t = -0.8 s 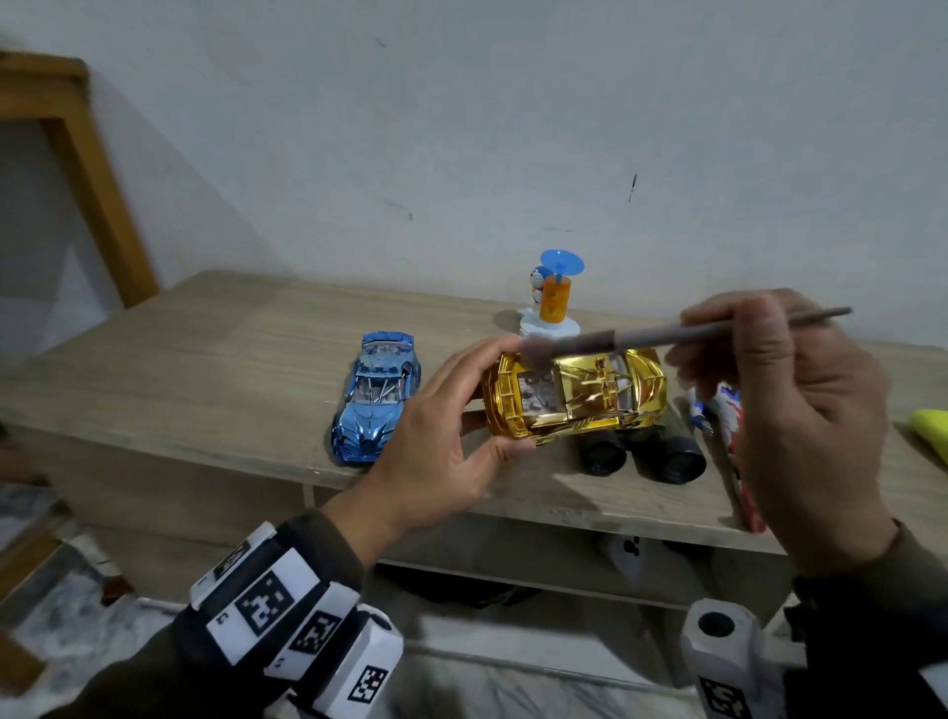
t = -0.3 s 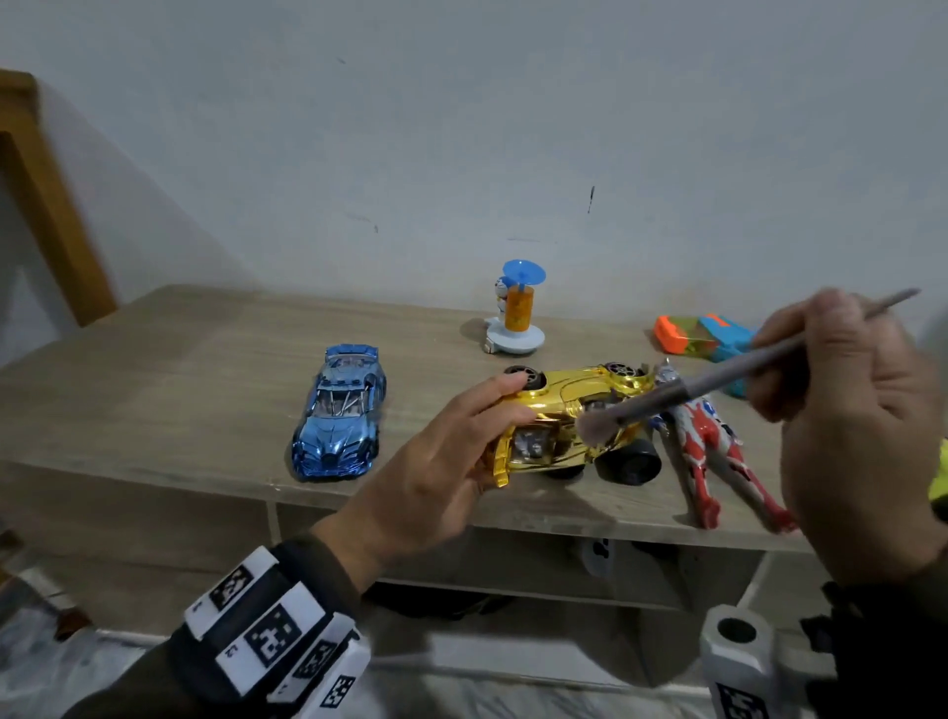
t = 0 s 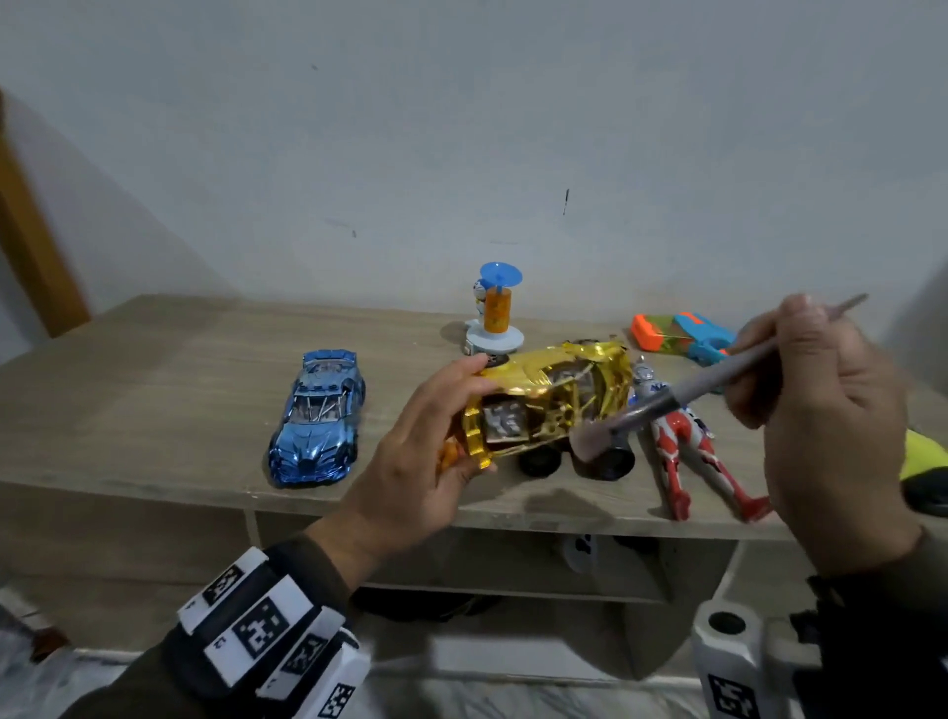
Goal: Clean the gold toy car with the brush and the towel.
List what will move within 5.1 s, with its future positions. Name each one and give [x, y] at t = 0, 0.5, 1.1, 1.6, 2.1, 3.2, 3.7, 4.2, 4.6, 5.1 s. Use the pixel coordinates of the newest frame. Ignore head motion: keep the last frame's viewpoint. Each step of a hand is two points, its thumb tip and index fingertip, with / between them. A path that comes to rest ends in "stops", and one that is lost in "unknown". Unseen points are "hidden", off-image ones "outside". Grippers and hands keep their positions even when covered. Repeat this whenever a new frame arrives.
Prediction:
gold toy car: [548, 399] [688, 347] [782, 351] [696, 356] [496, 273] [405, 275] [366, 261] [548, 261] [715, 301] [750, 315]
gray-handled brush: [711, 379] [832, 433] [783, 444] stops
yellow towel: [924, 463] [924, 463] [885, 425] [861, 291] [595, 237] [356, 360] [393, 358] [652, 358] [918, 403] [834, 423]
left hand: [489, 458]/[495, 374] [637, 406]/[624, 331] [735, 383]/[723, 321] [637, 394]/[649, 317] [456, 312]/[424, 265] [382, 367]/[331, 266] [342, 339]/[286, 262] [514, 306]/[463, 253] [682, 335]/[633, 283] [740, 348]/[668, 293]
right hand: [805, 292]/[735, 340] [839, 422]/[832, 411] [859, 423]/[880, 413] [834, 289]/[834, 256] [592, 279]/[585, 238] [433, 379]/[389, 361] [428, 363]/[399, 338] [651, 387]/[622, 350] [909, 418]/[907, 397] [833, 438]/[834, 409]

